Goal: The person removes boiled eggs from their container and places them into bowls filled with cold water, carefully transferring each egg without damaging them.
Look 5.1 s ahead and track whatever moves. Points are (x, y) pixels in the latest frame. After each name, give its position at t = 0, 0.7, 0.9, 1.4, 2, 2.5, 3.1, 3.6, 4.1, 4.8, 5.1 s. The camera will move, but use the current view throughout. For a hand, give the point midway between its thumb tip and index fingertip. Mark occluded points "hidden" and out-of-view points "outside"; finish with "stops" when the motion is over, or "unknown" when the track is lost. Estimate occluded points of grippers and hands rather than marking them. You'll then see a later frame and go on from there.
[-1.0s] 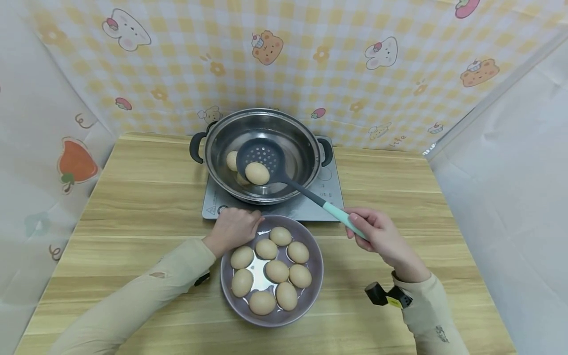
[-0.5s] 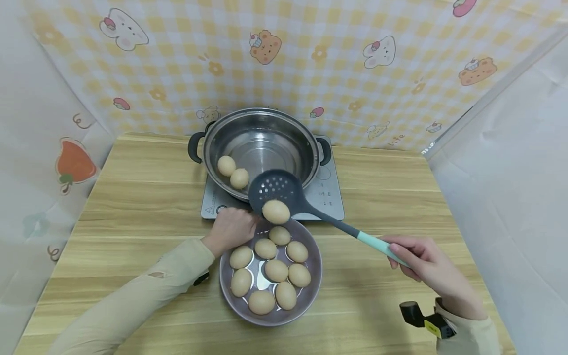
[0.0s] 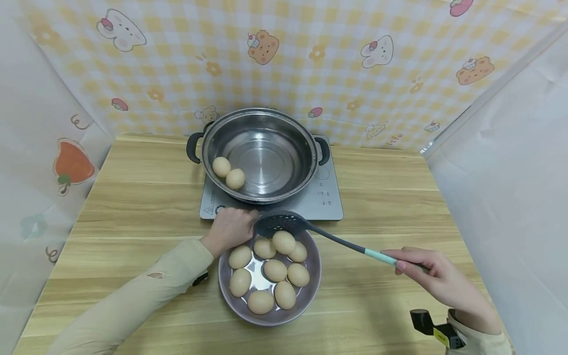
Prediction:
gray slotted spoon with mint handle: (323, 233) (322, 202) (318, 185) (287, 180) (275, 192) (277, 194) (297, 189) (319, 216) (320, 236) (315, 206) (318, 176)
light brown egg: (283, 242) (278, 257) stops
light brown egg: (235, 178) (235, 178) (235, 178) (235, 178) (235, 184) (237, 182) (251, 176) (272, 214) (273, 238) (259, 258) (259, 258)
right hand: (388, 262) (387, 240) (370, 222) (322, 210) (310, 220) (315, 219) (344, 219) (382, 253) (380, 268) (374, 246) (360, 217)

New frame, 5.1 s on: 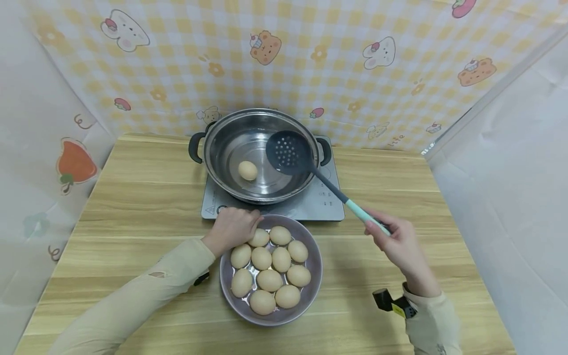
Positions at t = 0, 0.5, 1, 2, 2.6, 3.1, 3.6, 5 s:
gray slotted spoon with mint handle: (320, 177) (296, 179) (277, 193) (286, 197) (317, 193) (334, 222) (326, 235) (363, 179)
light brown egg: (248, 171) (248, 171) (241, 188) (245, 183) (272, 180) (289, 217) (279, 244) (274, 246)
right hand: (362, 218) (328, 211) (313, 224) (325, 222) (366, 227) (396, 258) (386, 267) (373, 209)

